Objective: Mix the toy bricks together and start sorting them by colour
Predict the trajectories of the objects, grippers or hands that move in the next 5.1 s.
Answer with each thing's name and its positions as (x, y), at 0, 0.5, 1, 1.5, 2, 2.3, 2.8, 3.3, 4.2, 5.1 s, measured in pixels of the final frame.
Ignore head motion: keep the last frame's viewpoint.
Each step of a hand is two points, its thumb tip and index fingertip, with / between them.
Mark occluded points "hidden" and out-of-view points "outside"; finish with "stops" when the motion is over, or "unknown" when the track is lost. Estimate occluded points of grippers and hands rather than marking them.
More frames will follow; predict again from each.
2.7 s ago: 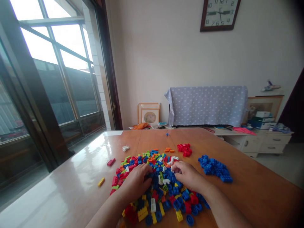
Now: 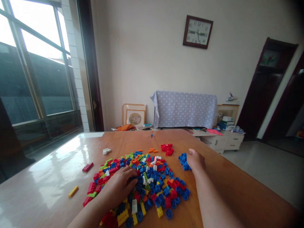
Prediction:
left hand: (138, 179)/(139, 180) (140, 187)/(141, 177) (138, 184)/(137, 178) (132, 182)/(134, 175) (133, 179)/(136, 171) (135, 180)/(137, 171) (138, 181)/(141, 172) (140, 182)/(143, 169) (125, 167)/(125, 170) (118, 163)/(116, 170)
right hand: (187, 153)/(187, 148) (166, 156)/(164, 154) (148, 179)/(146, 170) (158, 171)/(152, 166) (152, 175)/(153, 173) (153, 174)/(151, 174) (153, 168)/(150, 168) (150, 172)/(146, 174) (148, 176)/(145, 176) (149, 176)/(149, 180)

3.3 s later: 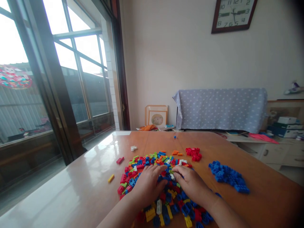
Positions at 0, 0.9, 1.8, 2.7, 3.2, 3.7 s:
lime green toy brick: hidden hidden hidden (137, 143) (144, 149) (147, 149)
left hand: (166, 182)/(168, 170) (151, 164)/(151, 167) (145, 160)/(143, 166) (136, 143)/(134, 149) (144, 148)/(141, 150) (148, 146)/(146, 145)
right hand: (176, 174)/(172, 175) (173, 178)/(170, 177) (175, 178)/(175, 182) (176, 174)/(175, 177) (176, 172)/(175, 173) (177, 170)/(175, 172)

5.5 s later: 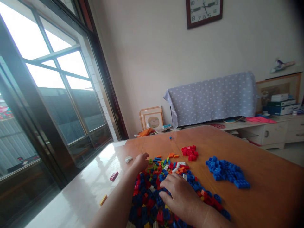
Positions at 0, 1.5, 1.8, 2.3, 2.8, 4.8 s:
lime green toy brick: (151, 161) (141, 160) (141, 158) (142, 160) stops
right hand: (162, 193)/(162, 192) (163, 191)/(162, 191) (165, 189)/(162, 189) (167, 184)/(163, 188) (171, 174)/(167, 175) (185, 159)/(182, 157)

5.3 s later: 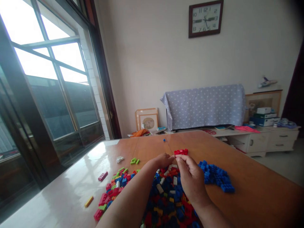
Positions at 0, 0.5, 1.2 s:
left hand: (177, 160)/(173, 162) (167, 159)/(168, 166) (148, 187)/(151, 182)
right hand: (180, 159)/(177, 159) (181, 158)/(178, 159) (168, 178)/(171, 178)

